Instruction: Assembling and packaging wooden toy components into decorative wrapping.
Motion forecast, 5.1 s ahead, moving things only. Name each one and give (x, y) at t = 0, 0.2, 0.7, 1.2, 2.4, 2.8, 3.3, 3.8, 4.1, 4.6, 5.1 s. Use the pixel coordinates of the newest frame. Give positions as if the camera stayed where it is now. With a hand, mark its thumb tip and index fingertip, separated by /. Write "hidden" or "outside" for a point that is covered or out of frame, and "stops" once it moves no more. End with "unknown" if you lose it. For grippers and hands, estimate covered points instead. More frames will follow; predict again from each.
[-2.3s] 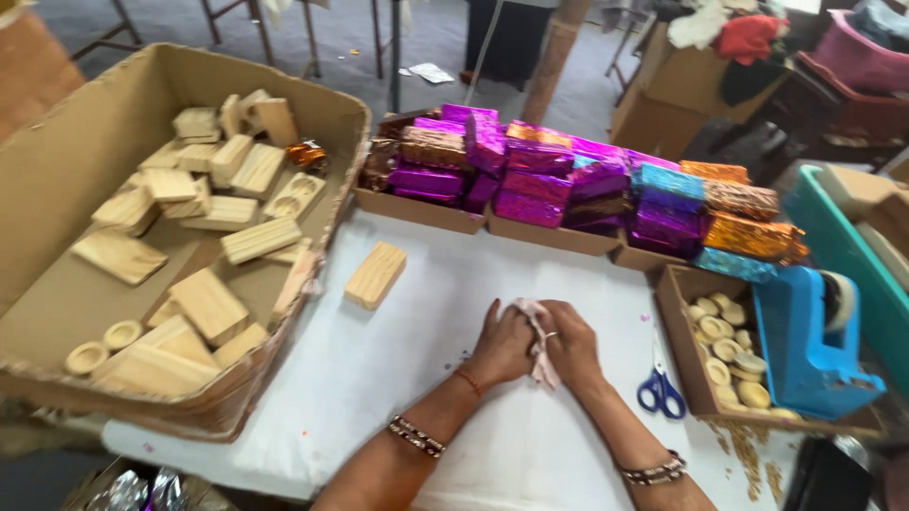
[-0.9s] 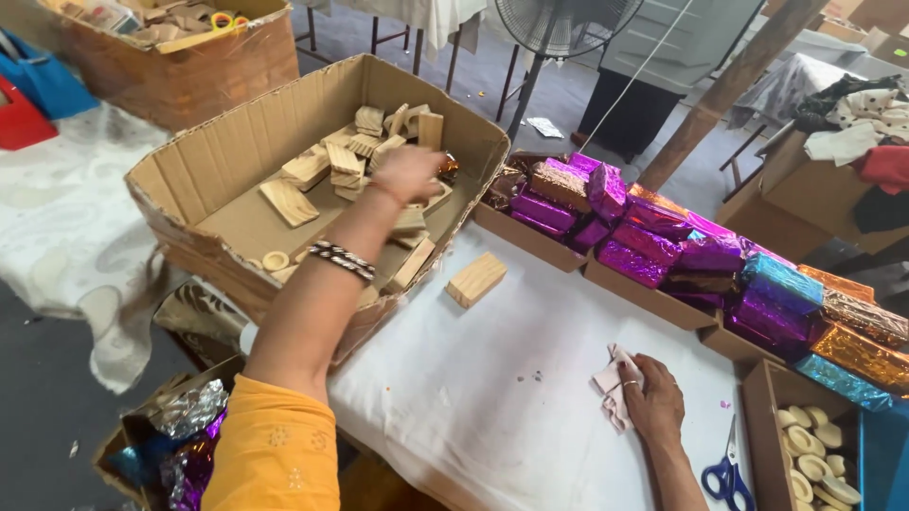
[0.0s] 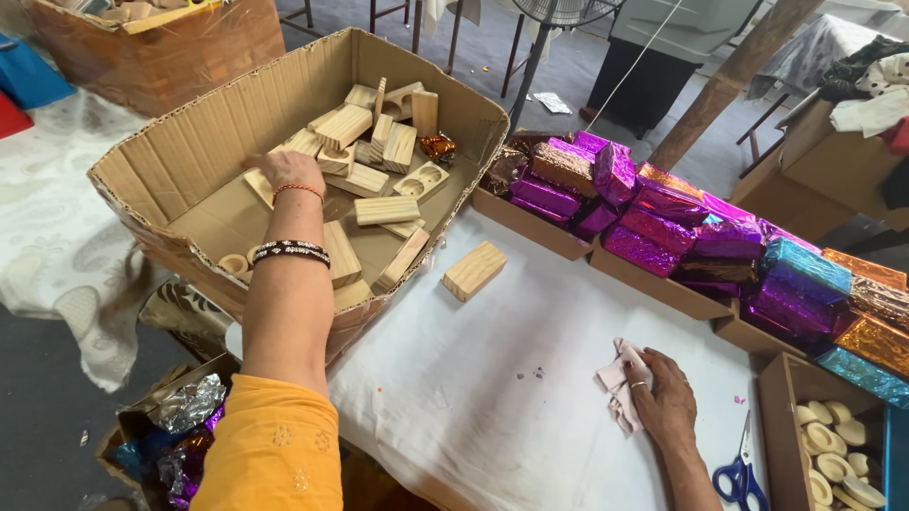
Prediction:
pale pink cloth: (622, 383) (622, 382) (620, 381) (615, 377) (643, 371) (704, 372) (604, 365) (629, 369) (625, 368) (634, 368) (618, 363)
wooden two-hole box with swivel lid: hidden hidden hidden hidden (650, 297) (626, 361) (597, 354) (615, 347) (603, 342) (597, 337) (585, 323)
left hand: (315, 190)/(298, 168) (345, 187)/(335, 173) (359, 209)/(346, 180) (360, 213)/(353, 191) (620, 303)/(630, 293) (603, 379)/(617, 355) (596, 386)/(594, 336) (615, 375)/(613, 329) (587, 311)/(602, 322) (587, 320)/(601, 317) (577, 307)/(588, 295)
right hand: (629, 366)/(637, 357) (629, 368)/(637, 358) (628, 368)/(637, 358) (622, 364)/(632, 351) (669, 360)/(669, 354) (743, 371)/(739, 370) (617, 365)/(622, 346) (649, 355)/(656, 343) (637, 360)/(645, 345) (648, 357)/(673, 348) (627, 369)/(630, 346)

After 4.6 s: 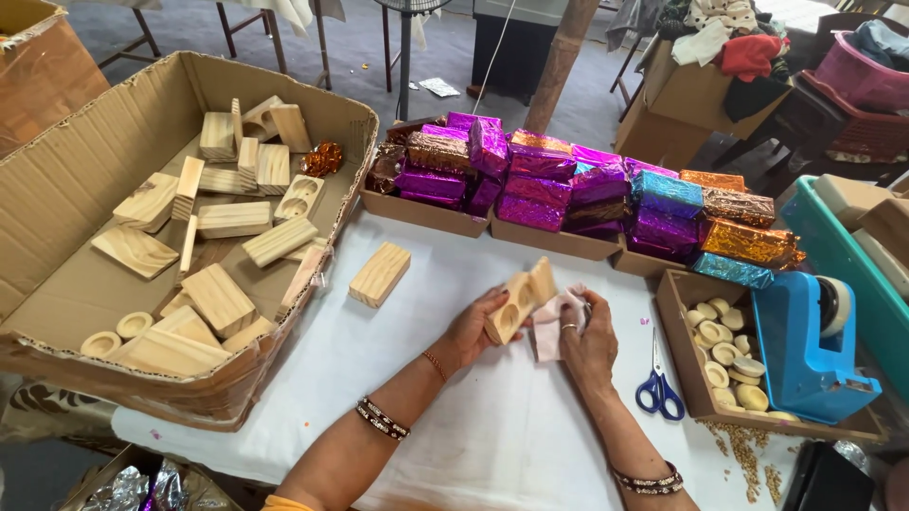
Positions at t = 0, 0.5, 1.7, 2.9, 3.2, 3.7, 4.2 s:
pale pink cloth: (555, 324) (538, 324) (525, 345) (538, 328) (540, 330) (543, 331) (524, 320)
wooden two-hole box with swivel lid: (516, 305) (501, 295) (533, 301) (531, 315) (531, 333) (531, 330) (522, 303)
left hand: (501, 292)/(516, 285) (489, 283)/(498, 268) (526, 306)/(527, 281) (523, 306)/(533, 296) (525, 313)/(539, 313) (527, 317)/(534, 308) (513, 305)/(517, 288)
right hand: (564, 310)/(583, 294) (547, 327)/(544, 305) (531, 339)/(523, 335) (545, 329)/(545, 311) (553, 322)/(556, 314) (555, 333)/(550, 316) (537, 329)/(541, 318)

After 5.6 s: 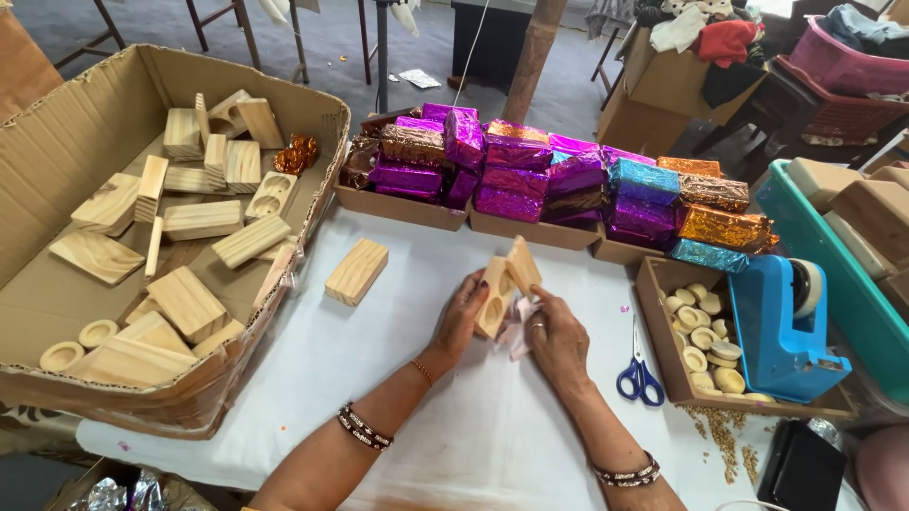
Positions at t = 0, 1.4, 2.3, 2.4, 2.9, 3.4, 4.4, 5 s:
pale pink cloth: (521, 324) (524, 313) (533, 323) (534, 325) (508, 322) (517, 342) (530, 301) (532, 341)
wooden two-hole box with swivel lid: (501, 292) (512, 322) (510, 319) (509, 317) (510, 300) (510, 300) (515, 312) (522, 309)
left hand: (486, 283)/(497, 269) (514, 309)/(513, 299) (514, 311)/(514, 291) (510, 305)/(513, 290) (501, 298)/(507, 285) (501, 298)/(509, 285) (512, 304)/(516, 292) (518, 321)/(519, 293)
right hand: (541, 317)/(533, 291) (533, 327)/(531, 320) (535, 309)/(531, 300) (536, 311)/(534, 300) (506, 336)/(506, 323) (526, 321)/(525, 312) (539, 318)/(529, 297) (531, 318)/(518, 312)

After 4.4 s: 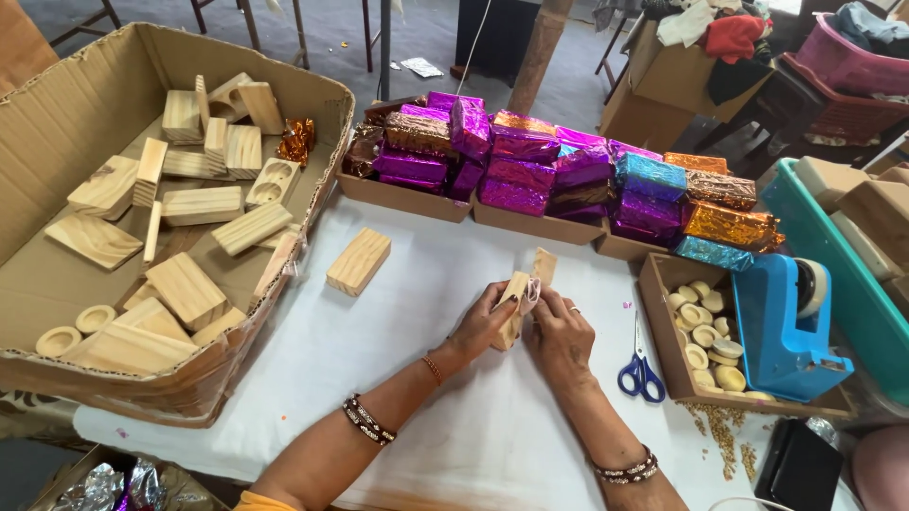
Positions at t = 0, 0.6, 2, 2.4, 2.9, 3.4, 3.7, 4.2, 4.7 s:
pale pink cloth: (531, 295) (532, 335) (524, 284) (535, 292) (523, 318) (507, 324) (521, 339) (529, 299) (528, 327)
wooden two-hole box with swivel lid: (516, 305) (523, 302) (504, 309) (518, 295) (505, 297) (523, 285) (513, 284) (513, 317) (523, 301)
left hand: (513, 298)/(517, 285) (518, 315)/(520, 287) (505, 292)/(512, 279) (515, 307)/(513, 278) (500, 288)/(506, 275) (509, 297)/(507, 271) (499, 287)/(504, 271) (510, 301)/(521, 291) (521, 313)/(521, 284)
right hand: (540, 312)/(530, 291) (531, 312)/(518, 306) (525, 317)/(524, 293) (526, 307)/(521, 303) (527, 311)/(514, 307) (512, 331)/(507, 324) (518, 319)/(502, 315) (538, 313)/(539, 296) (534, 314)/(528, 313)

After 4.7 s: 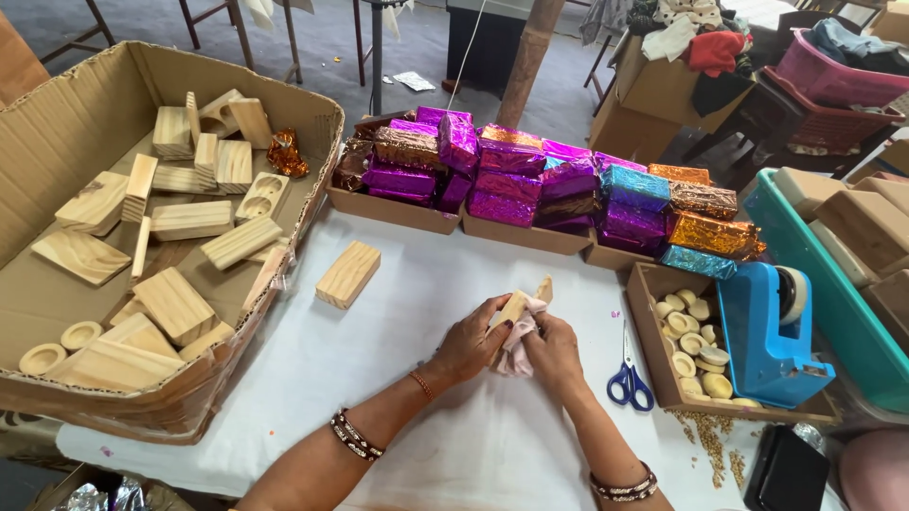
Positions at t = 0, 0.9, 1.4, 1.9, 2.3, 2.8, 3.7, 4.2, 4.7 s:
pale pink cloth: (518, 338) (512, 355) (525, 313) (535, 325) (513, 331) (494, 345) (525, 307) (531, 319) (507, 331)
wooden two-hole box with swivel lid: (511, 312) (515, 305) (504, 317) (518, 315) (508, 294) (511, 295) (509, 307) (505, 312) (517, 293)
left hand: (509, 324)/(509, 295) (510, 313)/(510, 288) (505, 308)/(511, 291) (508, 320)/(515, 294) (487, 300)/(501, 289) (490, 305)/(499, 287) (509, 311)/(510, 295) (498, 302)/(510, 292) (499, 303)/(508, 289)
right hand: (524, 325)/(518, 324) (506, 346)/(497, 348) (528, 319)/(528, 311) (532, 324)/(527, 324) (522, 320)/(516, 308) (489, 349)/(495, 336) (518, 317)/(523, 310) (526, 313)/(512, 311) (504, 339)/(509, 339)

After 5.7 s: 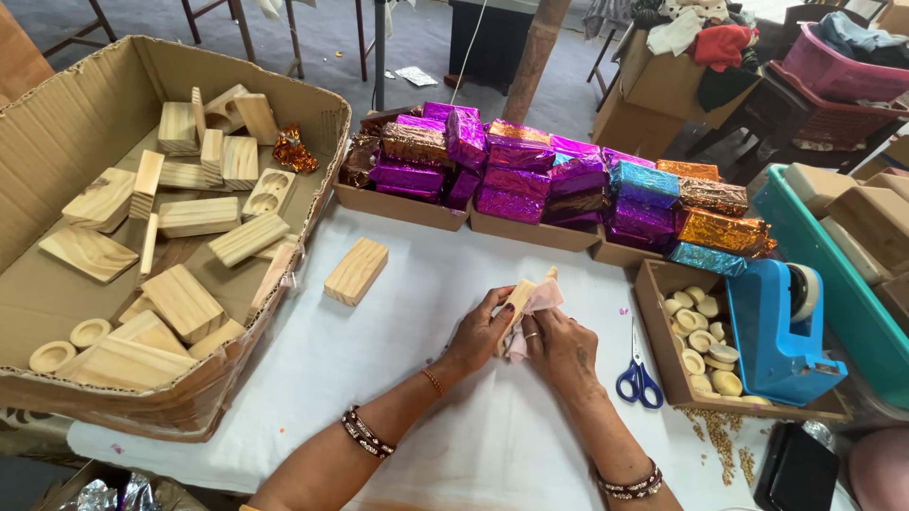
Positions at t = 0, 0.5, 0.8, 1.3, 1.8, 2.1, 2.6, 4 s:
pale pink cloth: (537, 305) (527, 327) (526, 320) (513, 343) (532, 306) (524, 301) (532, 305) (513, 325)
wooden two-hole box with swivel lid: (514, 305) (519, 302) (507, 307) (520, 297) (509, 307) (503, 301) (515, 296) (507, 286)
left hand: (511, 305)/(515, 288) (513, 309)/(516, 292) (497, 296)/(509, 284) (506, 300)/(510, 283) (502, 296)/(510, 285) (507, 298)/(507, 283) (515, 305)/(513, 283) (492, 287)/(502, 276)
right hand: (527, 317)/(532, 316) (529, 308)/(514, 315) (529, 312)/(515, 315) (510, 328)/(500, 339) (527, 311)/(534, 296) (519, 317)/(528, 300) (527, 317)/(525, 304) (523, 329)/(516, 318)

